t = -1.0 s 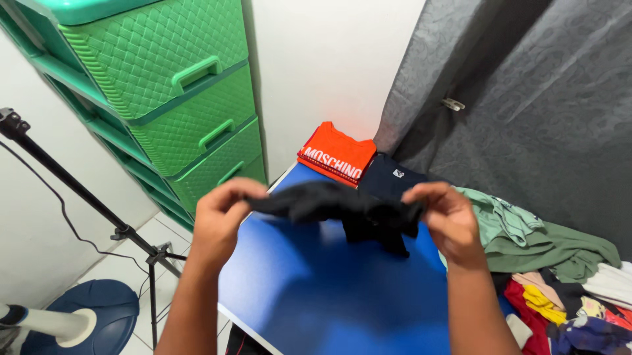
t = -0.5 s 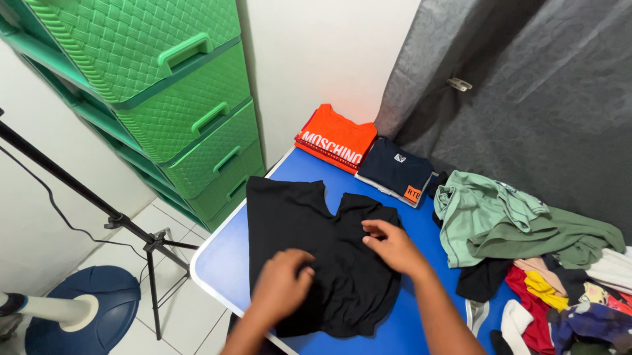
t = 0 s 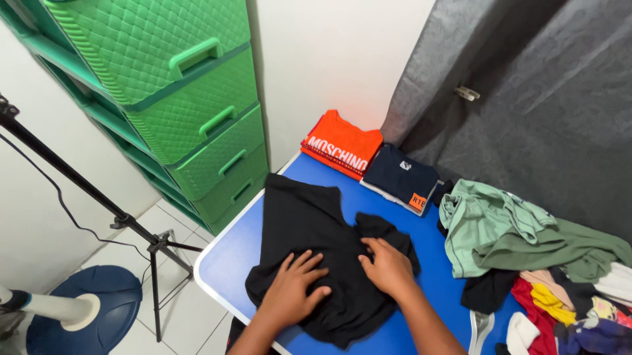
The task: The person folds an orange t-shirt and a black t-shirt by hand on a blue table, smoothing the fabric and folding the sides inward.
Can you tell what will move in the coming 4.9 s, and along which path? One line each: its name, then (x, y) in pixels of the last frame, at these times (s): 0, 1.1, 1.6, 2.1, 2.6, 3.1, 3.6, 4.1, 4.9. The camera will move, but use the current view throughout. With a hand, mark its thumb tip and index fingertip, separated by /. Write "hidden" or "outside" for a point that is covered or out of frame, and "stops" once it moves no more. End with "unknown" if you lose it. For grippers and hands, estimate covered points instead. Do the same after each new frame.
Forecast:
black shorts: (328, 261) (296, 270) (293, 269) (297, 279) (304, 289) (307, 291) (314, 294) stops
left hand: (325, 291)/(322, 272) (330, 274)/(324, 267) (326, 271)/(326, 264) (329, 290)/(327, 280) (339, 299)/(335, 297) (338, 301)/(331, 293) (317, 284)/(306, 251) (316, 257)/(314, 248) (333, 283)/(319, 234)
right hand: (361, 259)/(364, 242) (364, 251)/(377, 240) (366, 236)/(370, 232) (380, 262)/(380, 255) (376, 252)/(377, 240) (346, 260)/(355, 235) (347, 267)/(371, 236) (331, 262)/(338, 238) (343, 270)/(353, 235)

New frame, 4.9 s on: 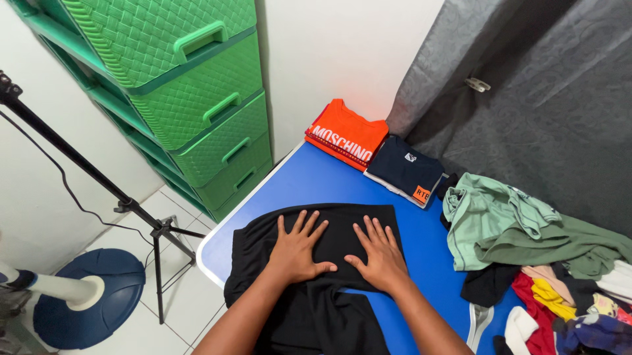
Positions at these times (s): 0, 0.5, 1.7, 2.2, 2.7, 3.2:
left hand: (335, 270)/(323, 221) (322, 250)/(317, 241) (297, 234)/(285, 210) (305, 245)/(294, 218) (317, 258)/(315, 229) (314, 248)/(303, 216)
right hand: (345, 258)/(356, 223) (351, 246)/(356, 226) (314, 265)/(322, 232) (317, 259)/(330, 226) (325, 237)/(326, 217) (324, 234)/(332, 206)

